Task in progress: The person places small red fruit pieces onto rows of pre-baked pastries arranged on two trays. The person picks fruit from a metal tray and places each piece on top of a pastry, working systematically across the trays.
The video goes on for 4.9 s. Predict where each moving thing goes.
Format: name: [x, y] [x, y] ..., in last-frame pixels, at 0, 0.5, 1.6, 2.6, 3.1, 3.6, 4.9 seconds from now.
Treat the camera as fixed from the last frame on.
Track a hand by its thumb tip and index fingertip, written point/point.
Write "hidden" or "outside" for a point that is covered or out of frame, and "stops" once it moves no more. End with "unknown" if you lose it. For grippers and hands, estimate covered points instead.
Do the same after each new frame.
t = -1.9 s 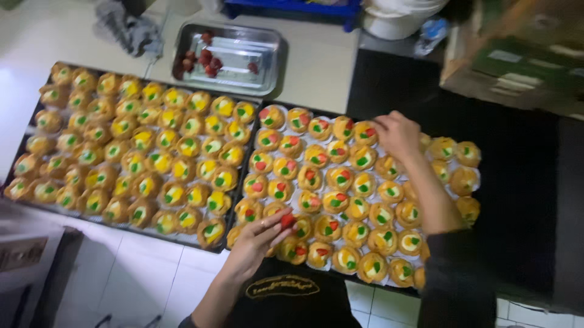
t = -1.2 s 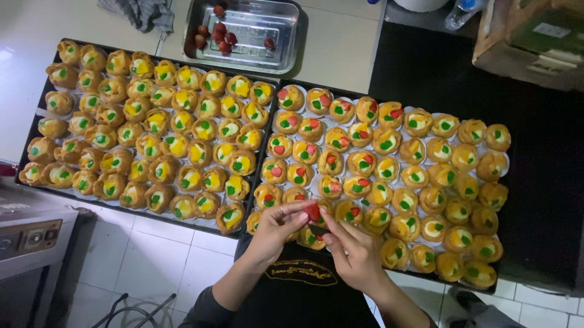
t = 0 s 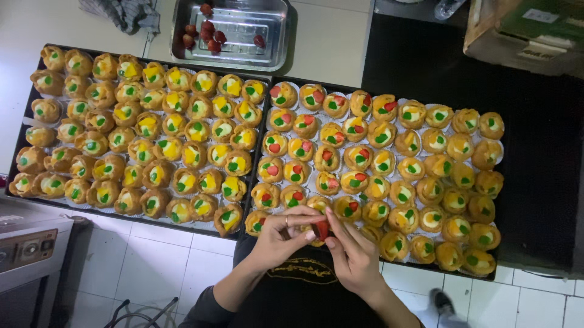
strawberry: [321, 229] [319, 230] [315, 229] [321, 213] [315, 217] [316, 212] [322, 225]
small knife: [317, 231] hidden [318, 216] [403, 131] [394, 124] hidden [331, 237]
left hand: [314, 234]/[321, 219] [313, 237]/[314, 224] [314, 236]/[311, 224] [315, 218]/[319, 205] [306, 221]/[312, 208] [311, 220]/[312, 205] [318, 229]/[322, 216]
right hand: [328, 240]/[328, 212] [328, 239]/[325, 212] [334, 230]/[323, 218] [400, 140]/[401, 134] [391, 131]/[396, 128] [354, 222]/[349, 196] [335, 245]/[337, 215]

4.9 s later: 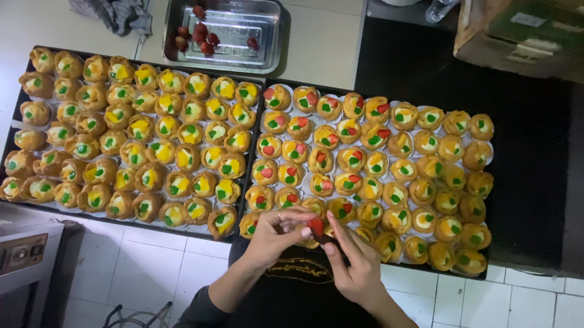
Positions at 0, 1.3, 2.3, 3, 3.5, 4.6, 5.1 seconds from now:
strawberry: [315, 226] [317, 239] [325, 229] [331, 221] [325, 208] [313, 216] [314, 223]
small knife: [323, 238] [314, 231] [337, 235] [386, 161] hidden [322, 233] [322, 233]
left hand: [310, 230]/[315, 217] [308, 244]/[311, 230] [324, 235]/[324, 226] [325, 225]/[330, 211] [321, 213]/[322, 199] [308, 221]/[312, 211] [308, 227]/[314, 215]
right hand: [328, 246]/[330, 216] [327, 249]/[323, 225] [324, 240]/[330, 225] [383, 165]/[385, 158] [388, 182]/[383, 171] [326, 243]/[326, 215] [325, 240]/[328, 212]

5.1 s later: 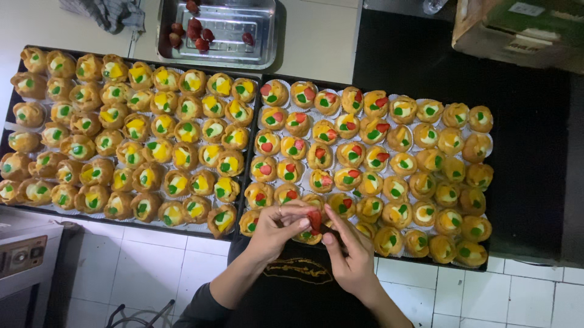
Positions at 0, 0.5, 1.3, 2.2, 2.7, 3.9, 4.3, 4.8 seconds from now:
strawberry: [314, 220] [317, 223] [322, 227] [338, 229] [336, 217] [331, 217] [337, 222] [331, 227]
small knife: [323, 229] [330, 230] hidden [367, 225] hidden [343, 232] [342, 235] [342, 238]
left hand: [308, 223]/[314, 211] [311, 225]/[316, 211] [322, 235]/[326, 222] [342, 241]/[338, 225] [335, 219]/[333, 207] [324, 221]/[326, 211] [329, 228]/[332, 217] [324, 230]/[328, 220]
right hand: [326, 237]/[328, 208] [329, 236]/[333, 210] [338, 237]/[332, 222] [360, 239]/[364, 218] [385, 198]/[389, 192] [353, 240]/[346, 218] [349, 244]/[347, 218] [344, 245]/[345, 217]

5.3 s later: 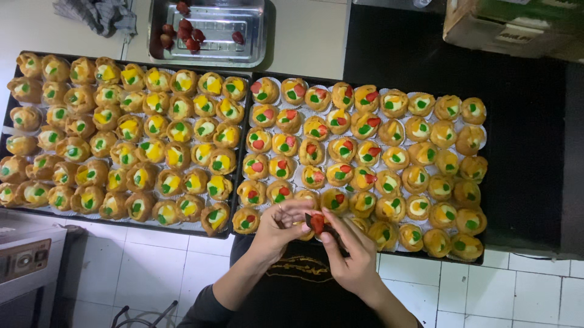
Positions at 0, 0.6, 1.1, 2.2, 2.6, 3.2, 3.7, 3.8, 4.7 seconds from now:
strawberry: [317, 222] [316, 223] [313, 223] [306, 202] [302, 205] [308, 201] [312, 205] [312, 207] [318, 218]
small knife: [327, 230] [324, 225] hidden [359, 199] [340, 184] [389, 201] [381, 206] [378, 207] [324, 233]
left hand: [311, 228]/[312, 205] [308, 226]/[309, 213] [310, 225]/[310, 216] [311, 201]/[309, 197] [306, 201]/[304, 198] [303, 202]/[307, 191] [311, 207]/[315, 194] [309, 209]/[313, 196] [312, 221]/[319, 208]
right hand: [323, 236]/[324, 211] [328, 234]/[324, 213] [332, 231]/[319, 216] [351, 199]/[358, 193] [335, 189]/[342, 192] [375, 210]/[378, 207] [371, 211]/[376, 208] [372, 210]/[374, 208] [332, 243]/[327, 221]

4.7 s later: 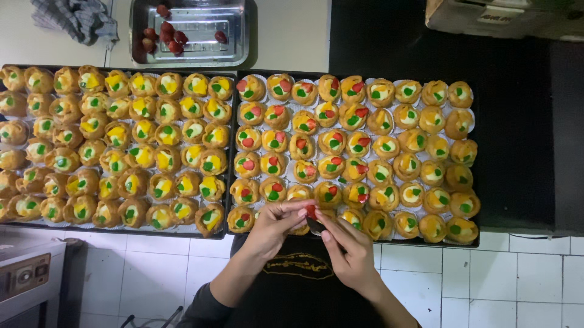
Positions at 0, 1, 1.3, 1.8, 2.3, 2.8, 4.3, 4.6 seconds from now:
strawberry: [310, 211] [315, 221] [315, 221] [313, 222] [317, 226] [317, 227] [309, 222] [308, 222]
small knife: [316, 225] [321, 232] [322, 232] [323, 232] [329, 233] [329, 233] hidden [336, 225]
left hand: [304, 215]/[311, 201] [308, 223]/[317, 211] [311, 226]/[318, 213] [309, 226]/[317, 210] [311, 231]/[310, 218] stops
right hand: [324, 235]/[318, 213] [326, 239]/[326, 213] [326, 238]/[325, 213] [328, 238]/[328, 211] [326, 239]/[329, 216] [326, 240]/[329, 217] [326, 232]/[320, 218] [329, 235]/[334, 211]

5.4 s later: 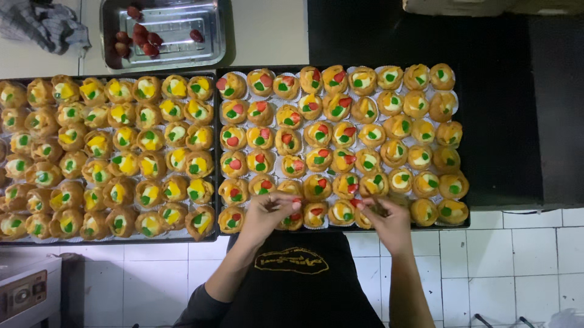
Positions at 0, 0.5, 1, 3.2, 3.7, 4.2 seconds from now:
strawberry: [296, 204] [294, 199] [317, 222] hidden hidden hidden
small knife: [378, 209] [352, 205] [328, 227] hidden [294, 196] [296, 197]
strawberry: [150, 50] [150, 50] [150, 50] [171, 52] [276, 177] [287, 185]
left hand: [305, 207]/[299, 197] [300, 202]/[296, 194] [314, 224]/[313, 220] [175, 54]/[178, 52] [273, 181]/[282, 167] [285, 192]/[293, 176]
right hand: [356, 207]/[359, 202] [350, 211]/[354, 209] [324, 231]/[325, 222] [345, 196]/[345, 186] [303, 204]/[300, 176] [304, 208]/[305, 178]

